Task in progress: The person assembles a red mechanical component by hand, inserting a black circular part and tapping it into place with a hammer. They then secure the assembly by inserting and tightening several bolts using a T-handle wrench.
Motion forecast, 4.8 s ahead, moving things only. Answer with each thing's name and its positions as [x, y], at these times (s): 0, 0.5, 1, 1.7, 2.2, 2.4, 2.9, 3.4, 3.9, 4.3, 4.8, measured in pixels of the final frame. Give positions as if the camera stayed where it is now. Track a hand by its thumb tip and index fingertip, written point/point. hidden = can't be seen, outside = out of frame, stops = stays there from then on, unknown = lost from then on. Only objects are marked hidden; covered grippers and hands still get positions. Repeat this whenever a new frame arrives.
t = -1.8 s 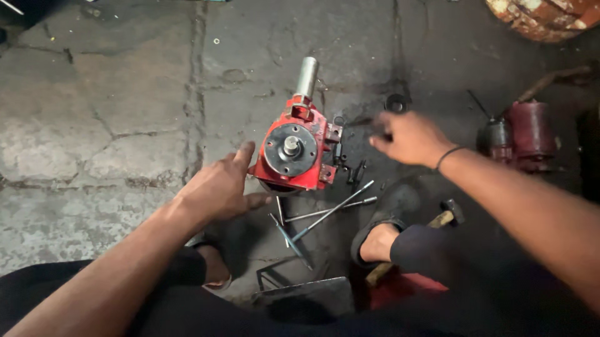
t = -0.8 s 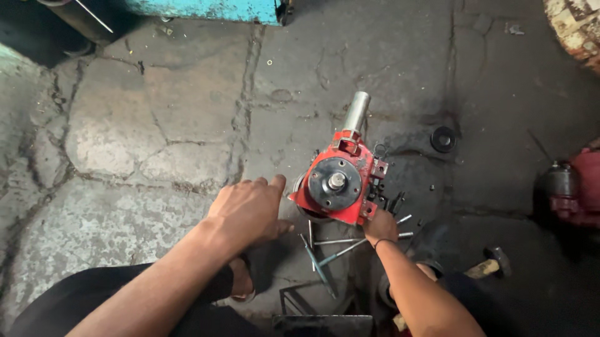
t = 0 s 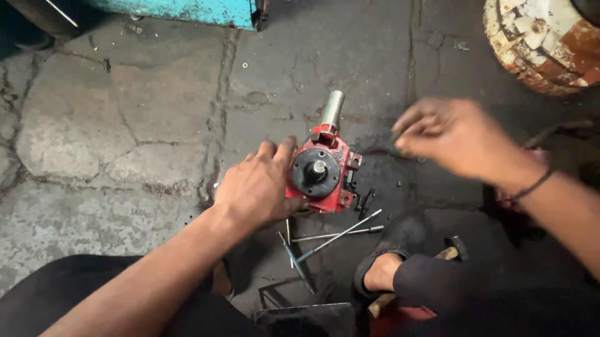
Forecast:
left hand: [302, 206]/[290, 140] [312, 206]/[303, 148] stops
right hand: [402, 143]/[401, 133] [339, 184]/[335, 174] [343, 183]/[336, 172] [338, 194]/[337, 167] [336, 192]/[341, 175] [336, 192]/[340, 176] [335, 192]/[340, 172] [336, 190]/[337, 167] [336, 190]/[338, 172] [333, 191]/[339, 170] [326, 185]/[343, 173]

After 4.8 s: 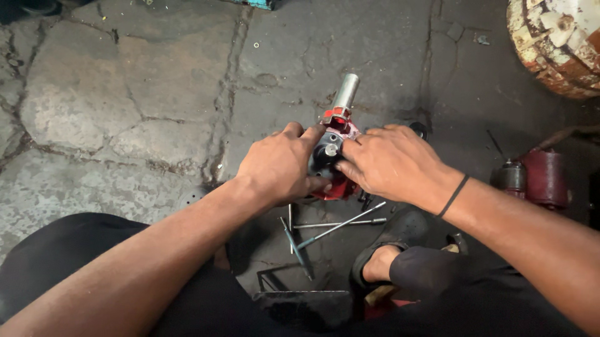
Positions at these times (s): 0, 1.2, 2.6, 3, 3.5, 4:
right hand: [341, 168]/[358, 157] [345, 166]/[366, 159] [367, 166]/[362, 154] [361, 172]/[358, 156] [347, 180]/[347, 163] [344, 174]/[359, 164]

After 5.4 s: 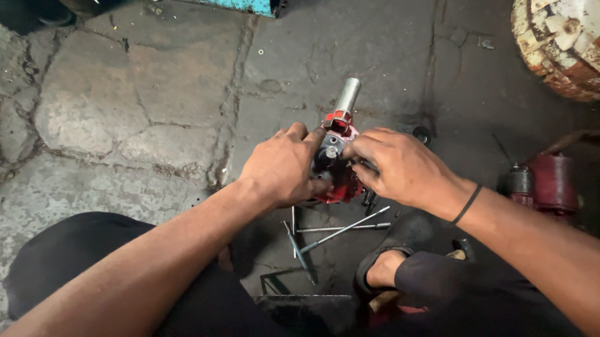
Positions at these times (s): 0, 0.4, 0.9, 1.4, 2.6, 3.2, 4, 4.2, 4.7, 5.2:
red gearbox assembly with black flange and steel tube: [330, 161] [330, 162] [330, 161] [331, 161] [332, 159] [332, 159] [337, 157] [343, 154] stops
left hand: [326, 188]/[318, 130] [324, 190]/[319, 131] [324, 189]/[318, 128] [324, 188]/[319, 130] [327, 186]/[320, 126] [326, 184]/[319, 125] [330, 190]/[324, 122] [330, 190]/[328, 122] [324, 183]/[320, 131] [323, 181]/[320, 126]
right hand: [356, 171]/[349, 157] [352, 173]/[347, 161] [348, 176]/[350, 162] [345, 173]/[356, 154] [349, 174]/[360, 156] [343, 160]/[363, 170] [344, 191]/[348, 184] [335, 207]/[335, 200] [342, 199]/[343, 198] [368, 202]/[363, 209]

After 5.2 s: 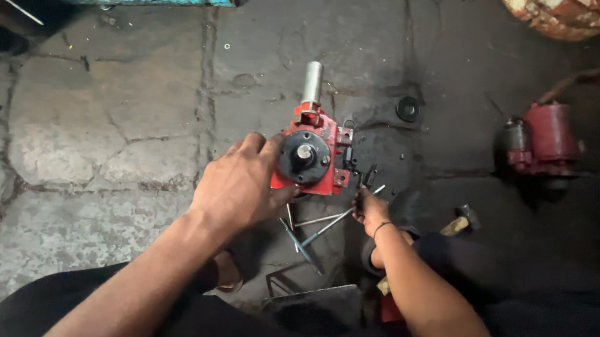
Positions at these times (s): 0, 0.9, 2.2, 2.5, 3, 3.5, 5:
small silver bolt: hidden hidden [357, 121] [337, 121] [317, 137] [305, 142] hidden
left hand: [291, 192]/[280, 132] [307, 182]/[289, 127] [305, 197]/[276, 142] [305, 199]/[279, 137] [305, 202]/[279, 133] [304, 202]/[274, 142] [301, 200]/[273, 142]
right hand: [362, 188]/[357, 196] [340, 183]/[341, 181] [363, 131]/[361, 108] [348, 124]/[339, 109] [329, 142]/[317, 124] [310, 148]/[300, 133] [303, 148]/[291, 137]

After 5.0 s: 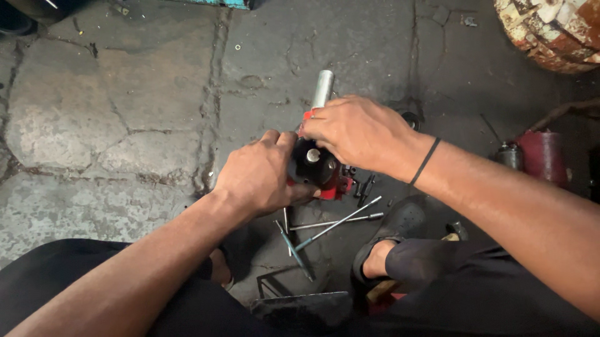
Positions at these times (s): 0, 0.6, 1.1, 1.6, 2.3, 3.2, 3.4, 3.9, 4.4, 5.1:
left hand: [311, 194]/[287, 139] [315, 197]/[288, 138] [315, 195]/[288, 142] [316, 195]/[289, 137] [315, 195]/[286, 140] [311, 192]/[286, 136] [312, 188]/[287, 134] [317, 189]/[296, 130] [320, 184]/[301, 126] [319, 184]/[299, 127]
right hand: [317, 145]/[308, 134] [319, 146]/[316, 128] [312, 141]/[320, 128] [308, 133]/[338, 137] [318, 145]/[319, 126] [312, 142]/[318, 132] [317, 130]/[311, 132] [382, 177]/[383, 170] [373, 182]/[374, 175] [397, 160]/[393, 166]

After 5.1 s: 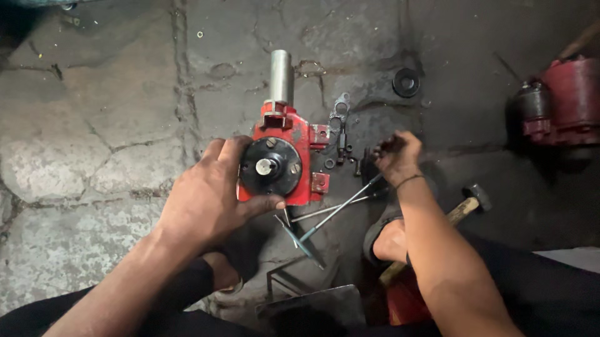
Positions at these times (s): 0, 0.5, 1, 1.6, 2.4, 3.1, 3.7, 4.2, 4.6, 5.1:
left hand: [278, 203]/[247, 137] [279, 204]/[248, 136] [272, 215]/[239, 137] [262, 222]/[226, 138] [277, 211]/[243, 156] [258, 192]/[258, 136] [259, 196]/[253, 140] [255, 195]/[251, 145] [253, 194]/[250, 145] [250, 196]/[251, 150]
right hand: [397, 135]/[393, 141] [355, 163]/[356, 156] [355, 166]/[360, 158] [367, 131]/[359, 136] [279, 206]/[264, 191] [279, 207]/[265, 199] [281, 205]/[269, 196] [275, 213]/[270, 192] [281, 215]/[269, 196] [278, 210]/[270, 194]

